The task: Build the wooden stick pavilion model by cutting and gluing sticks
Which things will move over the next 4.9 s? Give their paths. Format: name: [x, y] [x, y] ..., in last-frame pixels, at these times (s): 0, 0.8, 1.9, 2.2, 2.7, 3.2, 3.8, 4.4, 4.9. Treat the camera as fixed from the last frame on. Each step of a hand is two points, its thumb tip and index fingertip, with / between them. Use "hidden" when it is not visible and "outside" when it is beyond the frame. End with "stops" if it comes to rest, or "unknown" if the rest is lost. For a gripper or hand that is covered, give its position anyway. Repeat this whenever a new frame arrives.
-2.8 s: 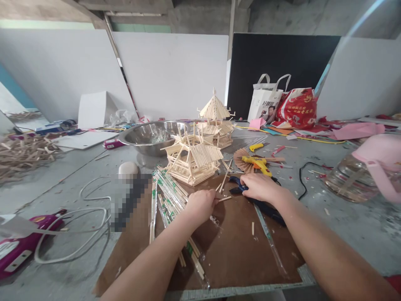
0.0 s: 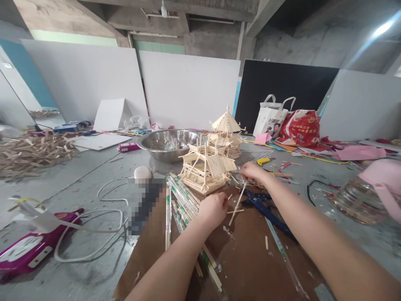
medium-length wooden stick: [236, 172] [233, 188] [215, 179] stops
left hand: [227, 202]/[226, 203] [230, 189]/[227, 198] [214, 178]/[216, 185] [215, 178]/[215, 186] [215, 179]/[216, 186] [215, 179]/[215, 180] [215, 178]/[215, 183] stops
right hand: [239, 172]/[242, 177] [238, 186]/[239, 188] [213, 181]/[212, 187] stops

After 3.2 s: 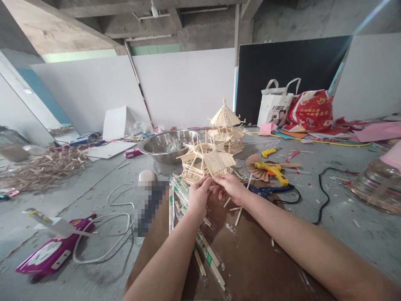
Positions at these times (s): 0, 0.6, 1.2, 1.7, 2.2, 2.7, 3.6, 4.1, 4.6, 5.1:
medium-length wooden stick: [214, 177] [214, 177] [213, 177] [213, 177] [216, 179] [233, 187] [230, 194] hidden hidden hidden
left hand: [214, 177]/[215, 179] [213, 177]/[214, 181] [213, 177]/[211, 184] [214, 177]/[212, 184] [215, 176]/[214, 183] [223, 187]/[221, 195] [225, 196]/[227, 199] [226, 191]/[227, 197] unknown
right hand: [213, 177]/[210, 184] [211, 176]/[209, 185] [211, 177]/[210, 185] [212, 177]/[210, 185] [217, 180]/[220, 188] [242, 188]/[246, 195] [235, 199]/[234, 200] [219, 218]/[221, 218] [220, 218]/[218, 215] [255, 173]/[255, 175]

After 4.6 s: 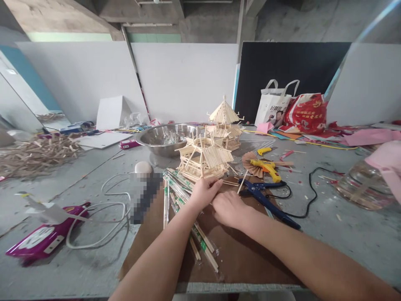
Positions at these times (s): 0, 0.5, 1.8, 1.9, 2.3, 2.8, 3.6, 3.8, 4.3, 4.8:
clear and green chopstick wrapper: hidden [233, 177] [235, 178] [236, 178] [232, 182] [223, 207] hidden hidden hidden hidden
long wooden chopstick: hidden [235, 176] [243, 173] [250, 170] [282, 164] [259, 178] [237, 181] [237, 181] [245, 179] [241, 180]
long wooden chopstick: hidden [234, 177] [243, 175] [250, 172] [281, 166] [259, 179] [237, 183] [235, 183] [229, 184] hidden
right hand: [214, 209]/[213, 207] [251, 168]/[250, 170] [264, 159]/[257, 164] [272, 157]/[266, 160] [317, 153]/[310, 153] [284, 152]/[277, 157] [250, 167]/[247, 170] [249, 168]/[245, 171] [269, 158]/[265, 162] [256, 163]/[252, 167]

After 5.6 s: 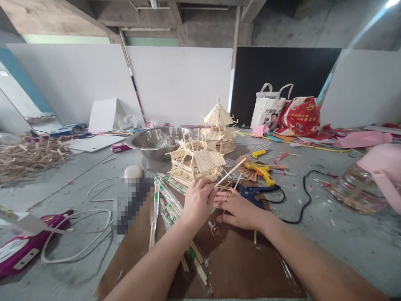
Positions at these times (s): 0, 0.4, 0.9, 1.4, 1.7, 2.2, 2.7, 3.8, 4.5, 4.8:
clear and green chopstick wrapper: hidden [215, 217] [214, 223] [218, 214] [219, 217] [223, 214] stops
long wooden chopstick: [229, 174] [228, 173] [235, 186] [208, 171] [203, 174] [204, 180] [203, 184] stops
left hand: [216, 189]/[218, 190] [218, 189]/[221, 185] [228, 199]/[227, 209] [215, 184]/[215, 190] [217, 186]/[213, 189] [215, 188]/[210, 184] [207, 182]/[202, 177] stops
right hand: [218, 220]/[211, 208] [238, 184]/[232, 182] [247, 197]/[246, 186] [246, 203]/[241, 188] [240, 193]/[240, 183] stops

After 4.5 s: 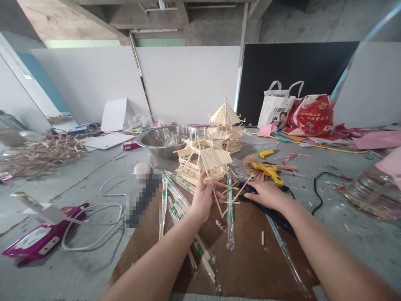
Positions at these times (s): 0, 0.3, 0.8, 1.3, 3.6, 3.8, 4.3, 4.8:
blue-handled cutting pliers: [259, 201] [259, 201] [259, 201] [259, 201] [260, 197] [262, 184] [269, 150] [262, 169]
long wooden chopstick: [210, 182] [211, 182] [211, 182] [212, 183] [215, 180] [219, 175] [220, 172] [225, 172]
left hand: [214, 180]/[209, 173] [214, 180]/[209, 173] [214, 180]/[210, 173] [214, 180]/[210, 173] [219, 181]/[217, 173] [220, 184]/[219, 174] [220, 185]/[220, 176] [217, 189]/[222, 174]
right hand: [246, 194]/[245, 186] [246, 194]/[245, 186] [246, 194]/[245, 185] [246, 194]/[245, 185] [263, 208]/[255, 191] [268, 190]/[256, 171] [265, 159]/[269, 140] [266, 183]/[262, 161]

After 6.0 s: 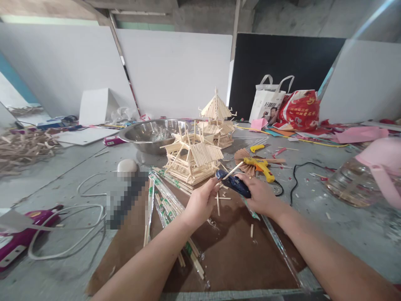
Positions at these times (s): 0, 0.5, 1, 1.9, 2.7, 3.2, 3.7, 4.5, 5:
left hand: [217, 189]/[224, 179] [218, 189]/[224, 181] [221, 190]/[226, 188] [221, 187]/[221, 194] [224, 191]/[228, 199] [223, 186]/[224, 190] [225, 188]/[227, 198] stops
right hand: [243, 194]/[234, 177] [242, 193]/[234, 178] [236, 193]/[235, 180] [234, 192]/[233, 182] [237, 196]/[234, 184] [235, 192]/[235, 183] [237, 195]/[234, 183] [237, 194]/[234, 182] [238, 196]/[235, 189]

